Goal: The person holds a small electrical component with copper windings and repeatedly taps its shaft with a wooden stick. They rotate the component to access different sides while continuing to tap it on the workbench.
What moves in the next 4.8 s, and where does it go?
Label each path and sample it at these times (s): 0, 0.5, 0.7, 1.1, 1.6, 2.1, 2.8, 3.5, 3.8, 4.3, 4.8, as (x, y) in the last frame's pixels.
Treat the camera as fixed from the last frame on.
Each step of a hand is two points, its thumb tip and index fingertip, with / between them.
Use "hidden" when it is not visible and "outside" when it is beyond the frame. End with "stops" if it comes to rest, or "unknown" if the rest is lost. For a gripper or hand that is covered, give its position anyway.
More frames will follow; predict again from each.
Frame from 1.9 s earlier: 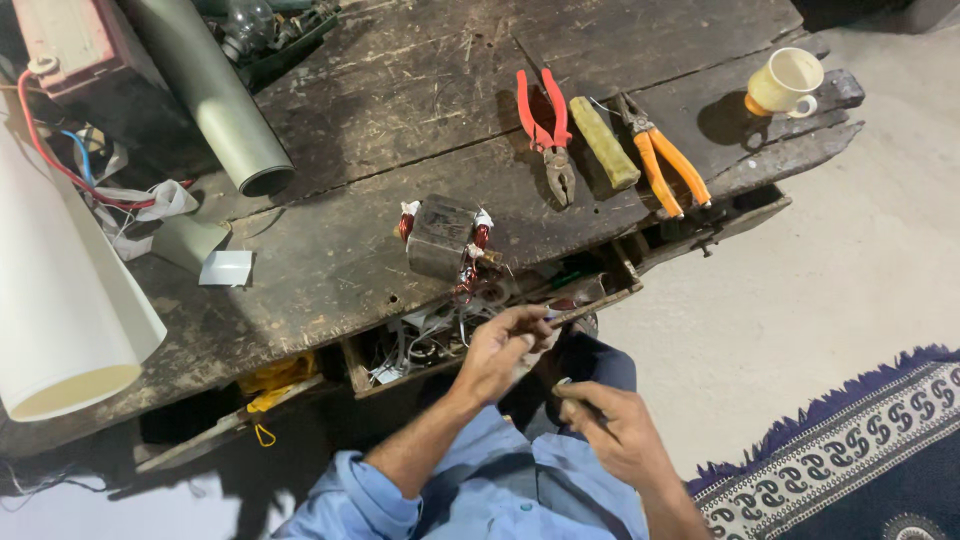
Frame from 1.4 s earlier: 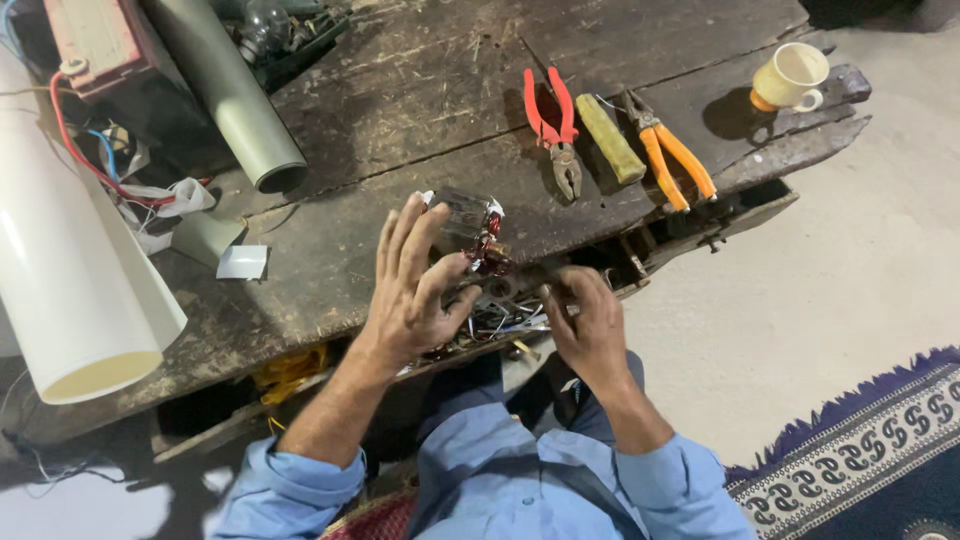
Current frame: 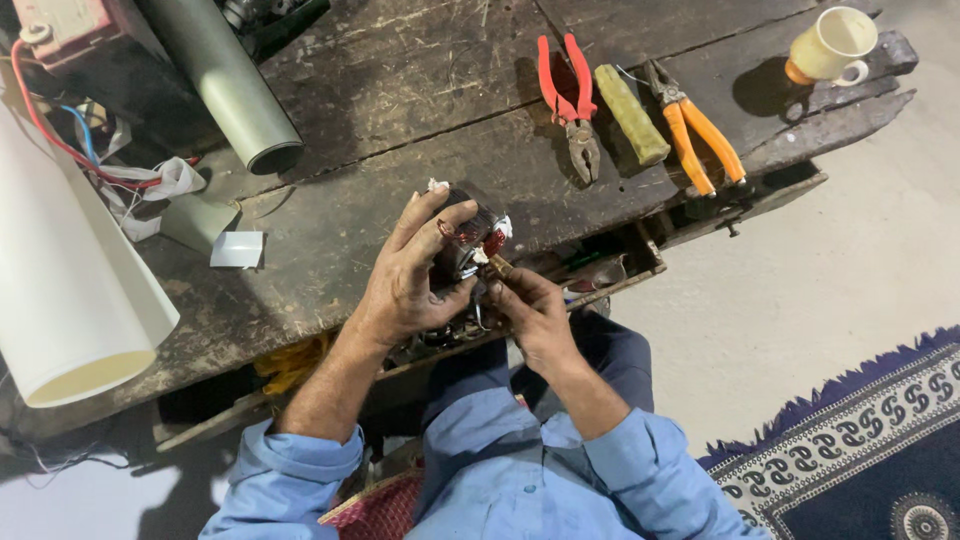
left hand: (471, 278)/(460, 220) (469, 275)/(461, 215) (488, 270)/(453, 220) (486, 285)/(464, 246) (489, 281)/(461, 234) (484, 286)/(448, 240) (534, 344)/(523, 340) (466, 299)/(473, 300) (401, 247)/(377, 211) (440, 227)/(459, 171) (438, 230)/(447, 175)
right hand: (494, 282)/(486, 279) (522, 265)/(521, 269) (518, 267)/(509, 281) (496, 283)/(483, 280) (472, 273)/(465, 268) (538, 344)/(537, 315) (614, 341)/(615, 334) (513, 318)/(510, 301) (524, 305)/(527, 297) (494, 289)/(494, 278) (505, 305)/(493, 280)

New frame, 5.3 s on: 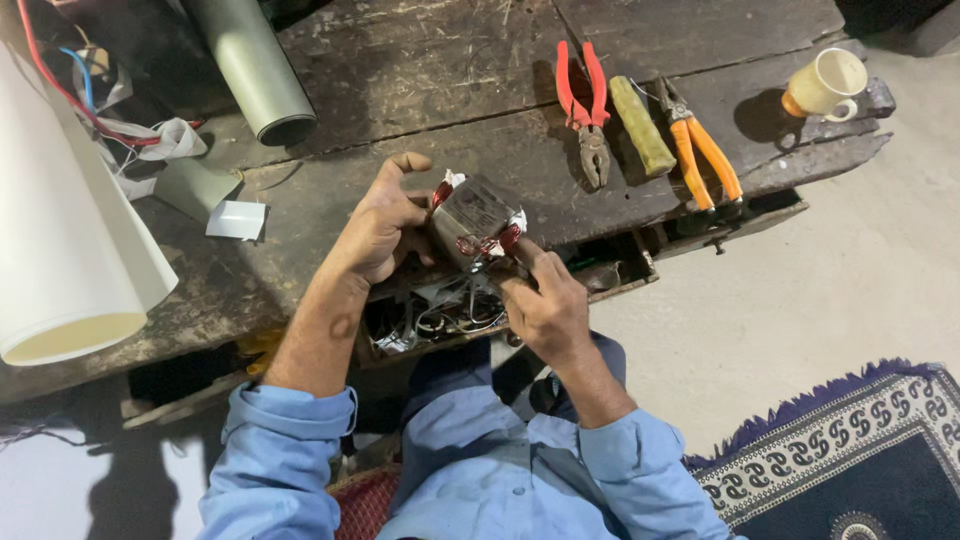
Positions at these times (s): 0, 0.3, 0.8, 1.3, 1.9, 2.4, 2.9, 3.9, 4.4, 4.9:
left hand: (419, 217)/(422, 168) (414, 210)/(407, 168) (405, 202)/(426, 177) (404, 201)/(419, 184) (429, 193)/(444, 161) (434, 194)/(447, 163) (441, 202)/(450, 176) (477, 271)/(486, 209) (493, 286)/(441, 252) (485, 277)/(485, 291)
right hand: (506, 288)/(503, 278) (489, 288)/(492, 275) (482, 282)/(485, 269) (491, 282)/(502, 243) (535, 261)/(533, 234) (535, 273)/(526, 251) (561, 319)/(555, 308) (548, 335)/(561, 362) (545, 329)/(557, 351) (537, 330)/(542, 349)

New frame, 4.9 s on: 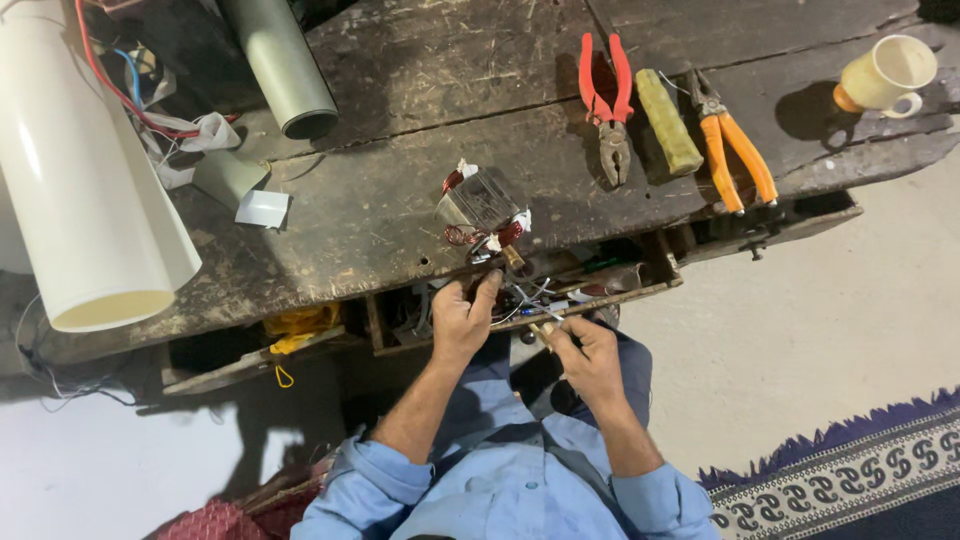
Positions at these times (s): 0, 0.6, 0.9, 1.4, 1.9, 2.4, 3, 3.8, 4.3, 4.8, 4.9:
left hand: (496, 272)/(497, 287) (501, 300)/(479, 297) (534, 356)/(544, 337) (531, 338)/(527, 335) (487, 296)/(503, 308) (468, 279)/(481, 283) (481, 241)/(458, 169) (482, 213)/(517, 182) stops
right hand: (548, 328)/(553, 348) (550, 335)/(553, 351) (551, 345)/(554, 359) (590, 319)/(596, 317) (528, 298)/(520, 285) (511, 307)/(512, 291) (519, 301)/(521, 287) (504, 302)/(510, 296) (493, 308)/(500, 301) stops

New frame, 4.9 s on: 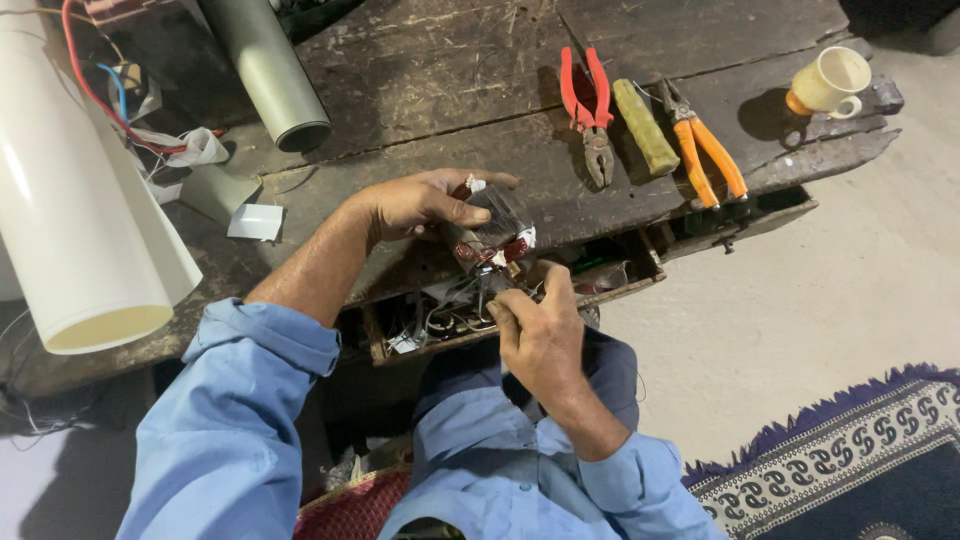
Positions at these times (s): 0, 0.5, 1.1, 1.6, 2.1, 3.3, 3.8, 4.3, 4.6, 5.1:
left hand: (489, 221)/(516, 185) (481, 218)/(508, 173) (439, 196)/(444, 166) (450, 182)/(447, 161) (460, 175)/(446, 159) (417, 218)/(446, 175) (437, 210)/(450, 178) (450, 210)/(463, 175) (429, 204)/(464, 151) (508, 259)/(518, 202)
right hand: (492, 306)/(500, 298) (488, 287)/(495, 273) (495, 294)/(500, 283) (493, 282)/(499, 257) (496, 279)/(502, 262) (540, 268)/(530, 240) (563, 295)/(560, 285) (560, 308)/(555, 299) (574, 321)/(568, 309) (562, 321)/(571, 351)

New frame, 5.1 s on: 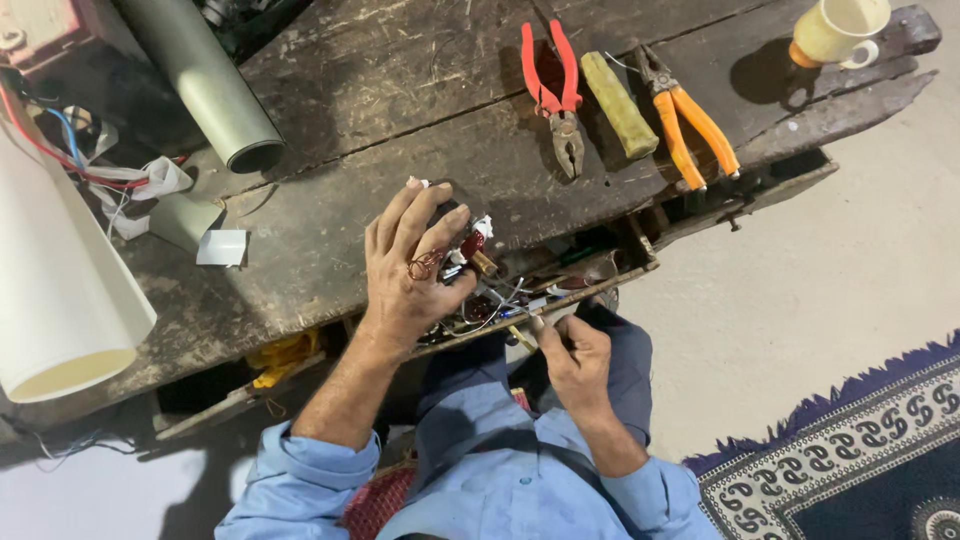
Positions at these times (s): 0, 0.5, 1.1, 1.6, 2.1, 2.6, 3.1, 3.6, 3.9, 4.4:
motor stator with copper windings: (451, 233) (463, 229) (460, 229) (460, 230) (491, 248) (528, 278) (620, 257) (611, 245) (548, 235) (446, 210)
left hand: (472, 266)/(466, 211) (479, 266)/(481, 217) (485, 298)/(477, 204) (379, 301)/(335, 221) (354, 308)/(288, 231) (354, 305)/(285, 229) (354, 300)/(284, 228) stops
right hand: (541, 323)/(554, 353) (602, 380)/(625, 412) (621, 384)/(641, 355) (447, 284)/(477, 186) (492, 246)/(502, 190) (567, 241)/(533, 216) (662, 332)/(606, 208) (662, 314)/(614, 190) (547, 289)/(582, 186) (435, 253)/(471, 173)

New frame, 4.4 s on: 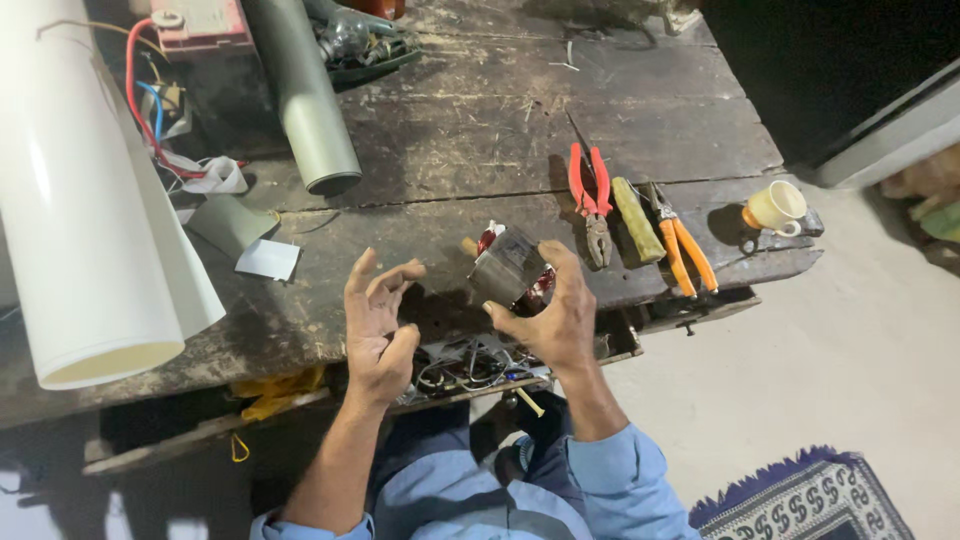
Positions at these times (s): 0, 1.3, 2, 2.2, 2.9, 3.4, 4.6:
left hand: (410, 332)/(372, 251) (563, 394)/(564, 376) (480, 315)/(486, 343) (464, 318)/(473, 339) (478, 255)/(466, 215) (523, 250)/(529, 221) (441, 228)/(449, 225)
right hand: (489, 306)/(546, 245) (659, 502)/(652, 491) (558, 359)/(557, 333) (550, 372)/(550, 356) (557, 353)/(562, 346) (533, 339)/(545, 339) (530, 317)/(531, 296)

